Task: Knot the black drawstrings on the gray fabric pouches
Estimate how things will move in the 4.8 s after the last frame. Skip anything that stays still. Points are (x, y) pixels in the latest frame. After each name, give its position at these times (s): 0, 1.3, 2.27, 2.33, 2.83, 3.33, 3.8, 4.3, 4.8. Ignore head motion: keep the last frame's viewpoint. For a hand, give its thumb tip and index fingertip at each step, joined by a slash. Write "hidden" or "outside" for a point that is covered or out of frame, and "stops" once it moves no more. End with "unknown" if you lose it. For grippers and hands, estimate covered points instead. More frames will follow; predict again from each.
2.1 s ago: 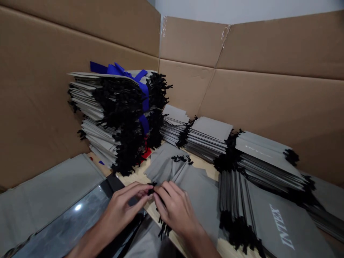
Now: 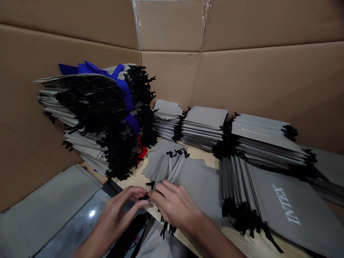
bunch of gray drawstring pouches: (190, 183) (189, 182) (189, 177) (189, 177) (186, 184) (188, 185) (186, 174) (182, 182) (181, 190)
left hand: (145, 201)/(146, 196) (143, 207)/(150, 198) (147, 197)/(148, 204) (148, 196)/(148, 203) (156, 180)/(150, 189) unknown
right hand: (154, 199)/(150, 198) (150, 199)/(154, 204) (159, 192)/(153, 182) (168, 189)/(161, 180) (190, 197)/(185, 181) (191, 198)/(182, 183) (200, 180)/(241, 155) (206, 191)/(202, 172) (200, 198)/(202, 182)

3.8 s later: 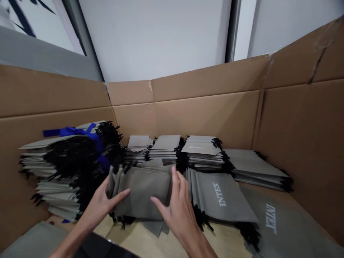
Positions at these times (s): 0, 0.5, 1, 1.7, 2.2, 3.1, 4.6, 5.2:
bunch of gray drawstring pouches: (144, 192) (145, 202) (147, 210) (156, 186) (154, 202) (152, 199) (159, 205) (157, 199)
left hand: (131, 186)/(125, 175) (130, 201)/(126, 194) (137, 208)/(132, 200) (118, 172)/(136, 172) (145, 190)/(144, 185) (116, 201)/(121, 200) (128, 219)/(130, 220) (132, 215)/(136, 214)
right hand: (157, 195)/(173, 168) (156, 200)/(161, 190) (157, 210)/(167, 200) (161, 180)/(167, 179) (164, 207)/(176, 194) (147, 201)/(136, 200) (144, 205)/(137, 202) (137, 215)/(135, 207)

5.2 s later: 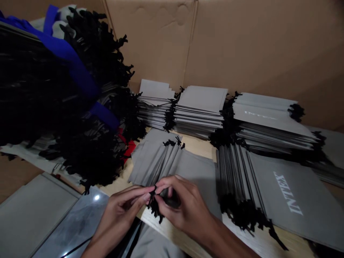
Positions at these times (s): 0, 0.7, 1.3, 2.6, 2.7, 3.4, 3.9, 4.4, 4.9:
left hand: (150, 195)/(154, 188) (149, 197)/(153, 191) (148, 199)/(153, 195) (141, 204)/(147, 204) (141, 205)/(145, 206) (143, 204)/(143, 208) (149, 201)/(150, 197) (151, 196)/(151, 186) (140, 195)/(143, 184)
right hand: (159, 198)/(156, 192) (159, 200)/(155, 193) (158, 201)/(155, 191) (149, 203)/(149, 209) (149, 204)/(149, 211) (148, 207)/(152, 211) (154, 200)/(155, 207) (156, 195)/(157, 201) (151, 193)/(142, 181)

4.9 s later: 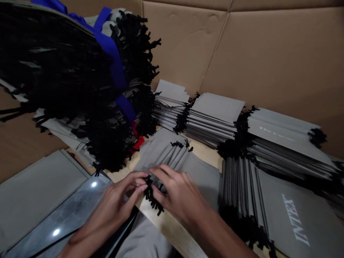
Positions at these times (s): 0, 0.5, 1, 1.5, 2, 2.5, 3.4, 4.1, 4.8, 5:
bunch of gray drawstring pouches: (191, 182) (193, 180) (194, 181) (193, 181) (193, 181) (192, 181) (193, 182) (193, 185) (188, 188) (189, 186)
left hand: (144, 186)/(148, 177) (148, 184)/(149, 176) (148, 185)/(149, 181) (144, 182)/(143, 176) (131, 181)/(138, 183) (127, 179)/(133, 182) (142, 182)/(136, 195) (131, 169)/(138, 172) (154, 176)/(152, 171) (154, 174)/(152, 168)
right hand: (154, 186)/(148, 173) (154, 182)/(152, 180) (154, 179)/(152, 184) (152, 178)/(149, 180) (151, 180)/(147, 183) (151, 181)/(149, 185) (151, 180)/(150, 186) (152, 180)/(150, 181) (161, 183)/(159, 186) (160, 185)/(155, 186)

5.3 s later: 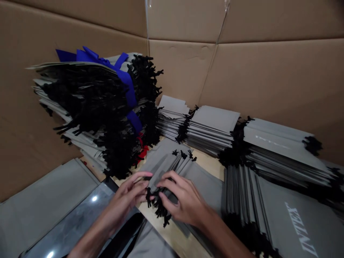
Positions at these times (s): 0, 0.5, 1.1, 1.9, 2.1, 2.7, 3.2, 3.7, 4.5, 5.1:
bunch of gray drawstring pouches: (192, 189) (193, 191) (193, 189) (195, 190) (195, 190) (194, 191) (195, 193) (195, 197) (191, 192) (192, 189)
left hand: (149, 181)/(152, 175) (151, 197)/(146, 187) (141, 192)/(141, 185) (137, 195)/(139, 194) (138, 194)/(139, 194) (152, 179)/(150, 176) (161, 177)/(155, 178) (167, 177)/(169, 172) (149, 176)/(154, 178) (152, 199)/(151, 201)
right hand: (162, 192)/(156, 187) (162, 191)/(157, 188) (163, 192)/(159, 190) (163, 192)/(160, 190) (163, 192)/(160, 189) (173, 197)/(159, 187) (177, 193)/(167, 183) (178, 187)/(169, 178) (177, 182)/(171, 183) (171, 182)/(171, 183)

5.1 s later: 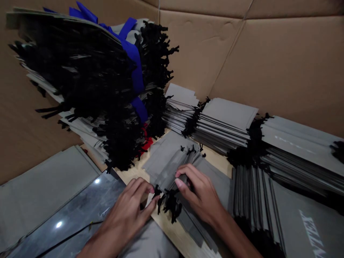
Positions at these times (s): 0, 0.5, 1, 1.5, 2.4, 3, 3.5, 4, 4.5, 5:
left hand: (154, 194)/(153, 197) (152, 187)/(152, 189) (151, 193)/(152, 185) (146, 194)/(150, 189) (156, 203)/(154, 198) (152, 197)/(158, 203) (151, 195)/(157, 200) (151, 194)/(155, 201) (152, 197)/(157, 200) (152, 202)/(161, 197)
right hand: (177, 179)/(176, 180) (177, 181)/(168, 179) (167, 193)/(158, 190) (162, 208)/(155, 202) (163, 205)/(158, 207) (162, 207)/(157, 205) (162, 207)/(159, 204) (162, 207)/(159, 205) (164, 209)/(160, 203) (166, 211)/(162, 206)

